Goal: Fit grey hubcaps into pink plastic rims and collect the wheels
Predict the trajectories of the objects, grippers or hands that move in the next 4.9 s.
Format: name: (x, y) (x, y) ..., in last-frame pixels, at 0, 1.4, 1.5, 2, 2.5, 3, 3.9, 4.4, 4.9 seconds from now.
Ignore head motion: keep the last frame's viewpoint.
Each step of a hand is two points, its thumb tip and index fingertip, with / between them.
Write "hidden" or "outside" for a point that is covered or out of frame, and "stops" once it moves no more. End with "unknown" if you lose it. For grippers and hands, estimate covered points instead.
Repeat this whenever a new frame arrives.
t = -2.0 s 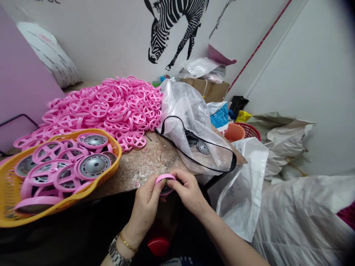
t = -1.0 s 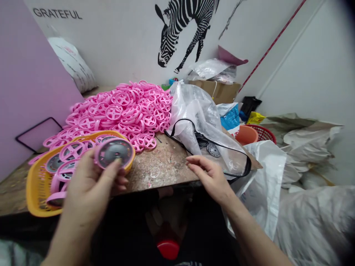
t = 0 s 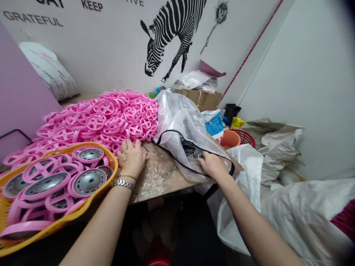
pink plastic rim: hidden (147, 176) (149, 178) (160, 180) (165, 185) (169, 190) (55, 175) (12, 193) (12, 193)
grey hubcap: (198, 154) (200, 160) (198, 160) (167, 180) (166, 187) (169, 194) (55, 175) (7, 195) (7, 195)
pink plastic rim: hidden hidden hidden hidden hidden hidden (135, 155) (135, 156) (146, 183)
left hand: (145, 152)/(139, 143) (147, 168)/(144, 160) (151, 170)/(145, 162) (159, 175)/(162, 173) (165, 188)/(166, 180) (165, 189)/(169, 188) (76, 182)/(56, 168) (139, 191)/(133, 180) (150, 184)/(149, 182)
right hand: (199, 158)/(201, 153) (200, 157)/(203, 157) (198, 157)/(202, 159) (169, 178)/(174, 180) (168, 186)/(166, 181) (169, 188)/(172, 191) (145, 172)/(143, 169) (136, 159)/(137, 159) (153, 190)/(152, 190)

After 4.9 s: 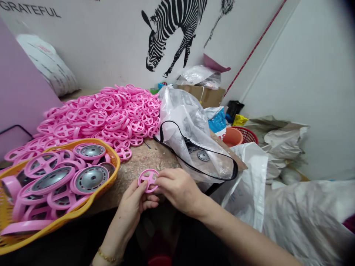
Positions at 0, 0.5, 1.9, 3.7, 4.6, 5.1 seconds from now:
pink plastic rim: (149, 180) (155, 181) (168, 187) hidden (49, 204) (49, 204)
grey hubcap: hidden hidden (169, 189) hidden (48, 206) (48, 206)
pink plastic rim: hidden hidden hidden (129, 156) (154, 187) (155, 189)
left hand: (152, 182)/(152, 179) (158, 182)/(155, 183) (165, 188)/(168, 182) unknown
right hand: (155, 188)/(155, 187) (202, 155)/(206, 152) (169, 186)/(165, 185) (128, 159)/(128, 160) (193, 155)/(190, 154) (197, 147)/(194, 148)

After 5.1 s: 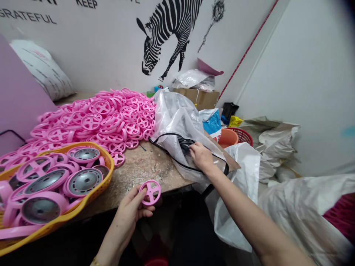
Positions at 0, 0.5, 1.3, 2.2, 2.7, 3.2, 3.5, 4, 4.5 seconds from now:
pink plastic rim: (150, 192) (159, 191) (166, 192) (163, 191) (112, 187) (31, 181) stops
grey hubcap: (189, 145) (174, 177) (166, 195) (163, 192) (112, 187) (30, 179) stops
pink plastic rim: hidden hidden hidden hidden hidden hidden hidden (128, 161) (143, 170)
grey hubcap: hidden hidden hidden hidden hidden hidden hidden (189, 149) (170, 168)
left hand: (152, 190)/(149, 191) (159, 187)/(158, 189) (165, 194)/(168, 187) (164, 201)/(159, 182) unknown
right hand: (190, 149)/(189, 149) (187, 176)/(178, 175) (167, 192)/(165, 190) (164, 194)/(163, 190) (188, 154)/(184, 151) (182, 156)/(180, 151) (184, 155)/(182, 153) (192, 151)/(190, 152) (175, 169)/(173, 170)

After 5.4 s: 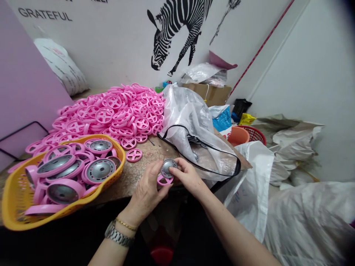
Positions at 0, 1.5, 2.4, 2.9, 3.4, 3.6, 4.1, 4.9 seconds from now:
pink plastic rim: (165, 178) (167, 180) (148, 171) (84, 156) stops
grey hubcap: (169, 168) (168, 183) (149, 172) (83, 154) stops
pink plastic rim: (134, 155) (134, 155) (134, 155) (134, 155) (135, 158) (140, 173) (160, 177) (165, 180)
left hand: (166, 180)/(163, 161) (163, 178)/(167, 180) (143, 179)/(140, 157) (86, 155)/(78, 144) (135, 185)/(135, 173) (140, 179)/(133, 166) (162, 178)/(157, 181) (167, 180)/(165, 180)
right hand: (169, 169)/(170, 168) (171, 178)/(169, 181) (169, 173)/(166, 161) (155, 170)/(153, 165) (138, 162)/(139, 163) (145, 172)/(149, 176) (200, 157)/(191, 151) (180, 173)/(183, 175)

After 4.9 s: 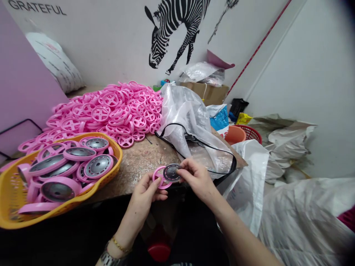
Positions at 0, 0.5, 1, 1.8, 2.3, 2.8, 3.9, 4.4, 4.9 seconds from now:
pink plastic rim: (162, 177) (165, 181) (166, 183) (81, 167) (74, 176) stops
grey hubcap: (172, 172) (166, 183) (166, 186) (83, 166) (73, 174) stops
pink plastic rim: hidden hidden hidden hidden hidden hidden hidden (132, 151) (149, 174)
left hand: (164, 178)/(162, 178) (165, 183)/(166, 180) (164, 181)/(168, 183) (85, 174)/(73, 155) (87, 179)/(85, 167) unknown
right hand: (177, 171)/(180, 172) (168, 180)/(166, 179) (167, 180)/(167, 182) (154, 180)/(150, 172) (150, 180)/(145, 176) (127, 160)/(122, 155) (124, 149)/(127, 145) (132, 156)/(134, 155) (155, 179)/(155, 180)

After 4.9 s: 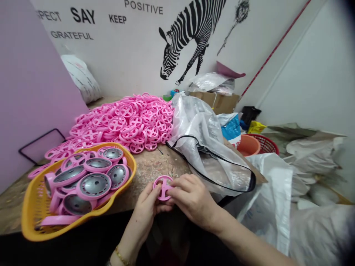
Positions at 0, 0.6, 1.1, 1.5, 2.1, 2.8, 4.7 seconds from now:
pink plastic rim: (164, 188) (161, 182) (163, 182) (171, 187) (177, 193) (181, 199) (55, 198)
grey hubcap: hidden hidden (209, 158) (203, 170) (178, 194) (182, 202) (52, 198)
left hand: (165, 184)/(165, 182) (165, 180)/(163, 180) (165, 183)/(165, 182) (173, 188)/(174, 187) (182, 197)/(179, 189) (183, 202)/(186, 200) unknown
right hand: (171, 194)/(169, 194) (209, 153)/(208, 150) (215, 154)/(213, 158) (210, 169)/(212, 170) (183, 191)/(186, 189) (184, 198)/(185, 200) (205, 167)/(205, 164)

